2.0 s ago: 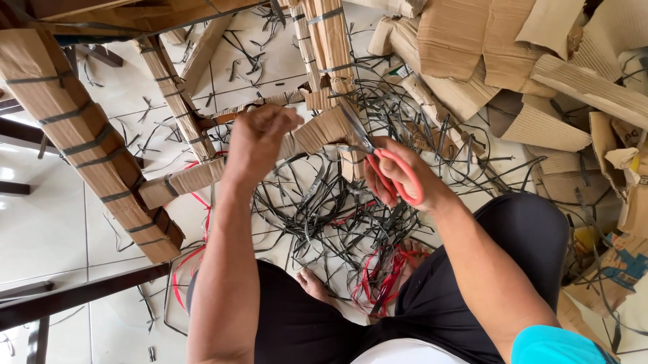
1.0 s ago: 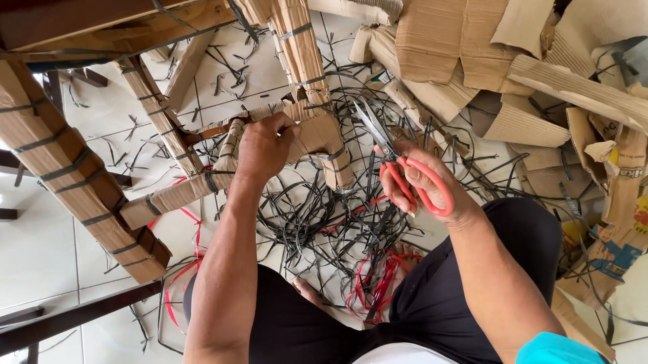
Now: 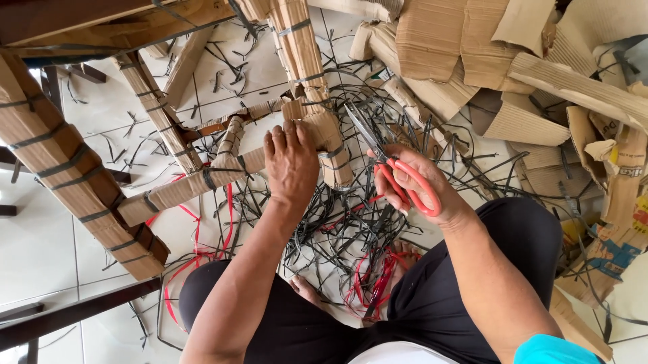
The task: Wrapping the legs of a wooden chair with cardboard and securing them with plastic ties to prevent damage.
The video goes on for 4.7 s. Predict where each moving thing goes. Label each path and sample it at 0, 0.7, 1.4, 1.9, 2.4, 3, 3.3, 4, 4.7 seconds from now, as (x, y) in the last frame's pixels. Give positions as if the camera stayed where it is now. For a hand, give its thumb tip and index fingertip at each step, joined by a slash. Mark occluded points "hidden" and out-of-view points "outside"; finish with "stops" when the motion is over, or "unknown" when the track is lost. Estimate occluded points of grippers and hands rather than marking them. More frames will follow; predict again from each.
red-handled scissors: (390, 166) (403, 166) (391, 157) (389, 158) (401, 158) (423, 151) (430, 148) (418, 236) (419, 238)
left hand: (300, 145)/(296, 125) (299, 148)/(298, 141) (305, 147)/(305, 141) (303, 149)/(305, 144) (290, 155)/(290, 148) (310, 156)/(305, 133) (310, 156)/(304, 138) (305, 153)/(297, 141) (307, 156)/(299, 144)
right hand: (397, 174)/(375, 151) (406, 172)/(386, 153) (395, 162)/(377, 146) (394, 165)/(376, 149) (403, 164)/(388, 153) (420, 157)/(406, 145) (428, 150)/(421, 144) (411, 227)/(414, 210) (450, 184)/(448, 176)

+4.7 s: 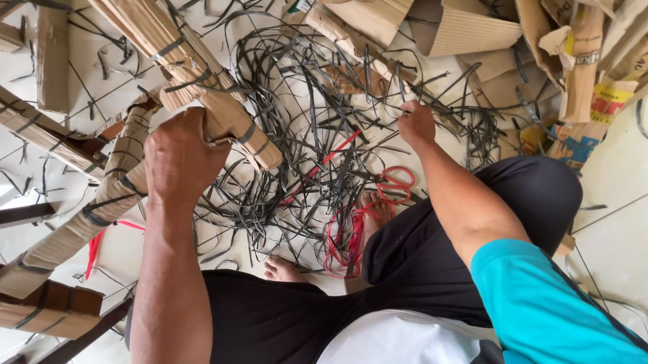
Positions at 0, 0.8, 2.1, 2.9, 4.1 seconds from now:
corrugated cardboard strip: (211, 119) (212, 113) (184, 137) stops
black plastic tie: (401, 91) (365, 77) (125, 97) hidden hidden
left hand: (216, 141)/(202, 128) (205, 132)/(204, 118) outside (96, 232)/(19, 214) (91, 357)/(55, 340)
right hand: (404, 117)/(401, 109) (367, 61)/(360, 67) (314, 16)/(329, 50) (297, 110)/(295, 99) (307, 261)/(309, 258)

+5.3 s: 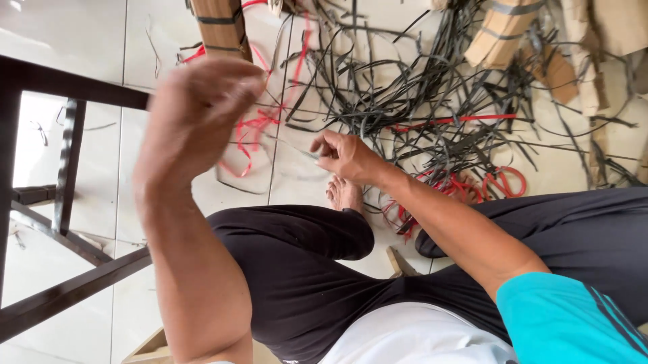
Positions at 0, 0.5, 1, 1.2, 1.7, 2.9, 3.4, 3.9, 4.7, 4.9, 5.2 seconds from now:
black plastic tie: (289, 145) (445, 75) (637, 39) (631, 45) outside outside (472, 34) (461, 8) outside outside outside
left hand: (261, 82)/(264, 77) (399, 105)/(385, 124) (467, 116)/(467, 126) (481, 83)/(485, 85) (487, 23)/(487, 34) outside outside outside outside outside outside
right hand: (319, 163)/(317, 157) (496, 66)/(490, 54) outside outside outside outside/(586, 4) (488, 66)/(470, 74) (465, 27)/(448, 21) (463, 12)/(448, 6) (471, 12)/(450, 16) outside/(484, 4)

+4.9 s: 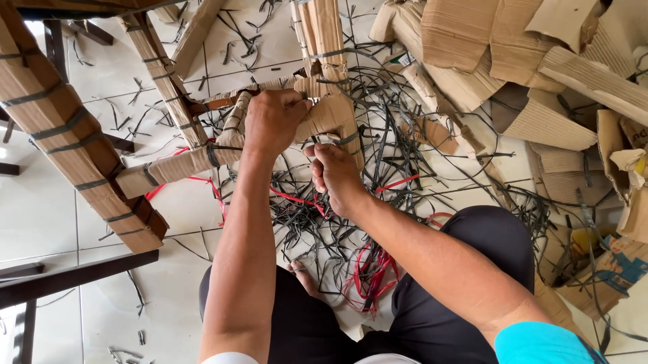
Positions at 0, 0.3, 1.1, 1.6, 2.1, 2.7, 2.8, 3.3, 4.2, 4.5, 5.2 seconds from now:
corrugated cardboard strip: (319, 117) (319, 117) (316, 119) (317, 122) (321, 128) (325, 136) (319, 135) stops
black plastic tie: (312, 135) (320, 133) (324, 113) (332, 117) (341, 127) (341, 126) (337, 127) (332, 133) (326, 129) stops
left hand: (305, 107)/(306, 113) (305, 102)/(310, 107) (310, 134)/(312, 112) (322, 138)/(321, 110) (329, 137)/(324, 109) (334, 132)/(334, 118) (331, 135)/(328, 132) (327, 124)/(335, 130) (333, 127)/(327, 138) (332, 136)/(330, 140) (317, 129)/(321, 128)
right hand: (320, 146)/(307, 151) (328, 137)/(321, 144) (337, 107)/(326, 113) (338, 107)/(325, 113) (347, 116)/(333, 124) (344, 112)/(333, 127) (345, 111)/(332, 126) (339, 130)/(337, 142) (332, 148)/(332, 150) (328, 155)/(330, 152) (340, 146)/(334, 118)

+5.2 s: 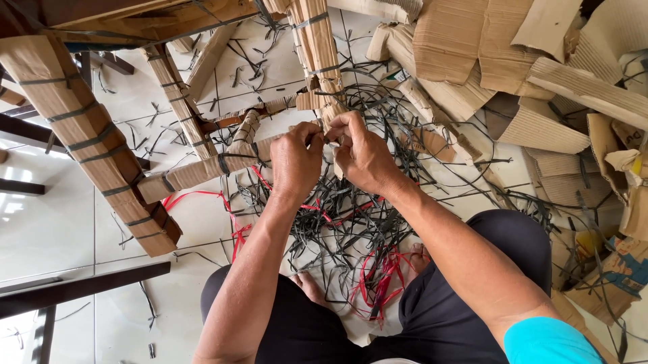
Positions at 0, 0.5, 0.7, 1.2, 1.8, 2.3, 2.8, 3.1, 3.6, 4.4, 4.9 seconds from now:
left hand: (319, 137)/(322, 136) (323, 135)/(327, 131) (324, 135)/(328, 133) (297, 110)/(296, 113) (301, 110)/(305, 110) (312, 127)/(317, 130) (310, 123)/(323, 121) (327, 144)/(336, 134) (316, 134)/(320, 137) (309, 145)/(320, 141) (319, 137)/(325, 139)
right hand: (339, 151)/(333, 125) (340, 140)/(329, 124) (339, 139)/(335, 136) (339, 156)/(338, 163) (334, 149)/(328, 159) (339, 149)/(328, 152) (333, 153)/(325, 156) (334, 131)/(337, 144) (327, 137)/(318, 113) (332, 138)/(330, 128) (333, 136)/(323, 124)

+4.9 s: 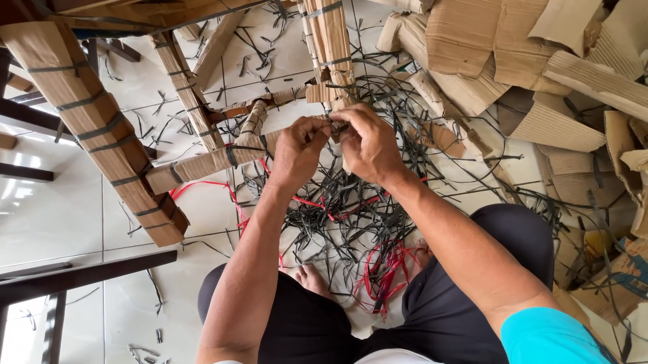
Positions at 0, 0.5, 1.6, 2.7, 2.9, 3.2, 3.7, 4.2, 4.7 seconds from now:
red-handled scissors: hidden hidden hidden (441, 233) (437, 228) (431, 231) (447, 223) (384, 199) (350, 182)
black plastic tie: (335, 125) (330, 126) (328, 136) (329, 129) (328, 127) (324, 128) (327, 130) (325, 130) (322, 132)
left hand: (328, 130)/(334, 133) (324, 132)/(326, 135) (337, 137)/(333, 157) (321, 143)/(326, 148) (318, 139)/(326, 143) (312, 140)/(319, 142) (314, 142)/(314, 146) (310, 143)/(313, 147) (311, 149)/(317, 150)
right hand: (342, 130)/(333, 117) (341, 128)/(343, 132) (331, 161)/(336, 167) (454, 233)/(452, 221) (451, 233)/(451, 222) (443, 246)/(439, 219) (463, 252)/(437, 217) (389, 206)/(376, 206) (350, 181)/(344, 187)

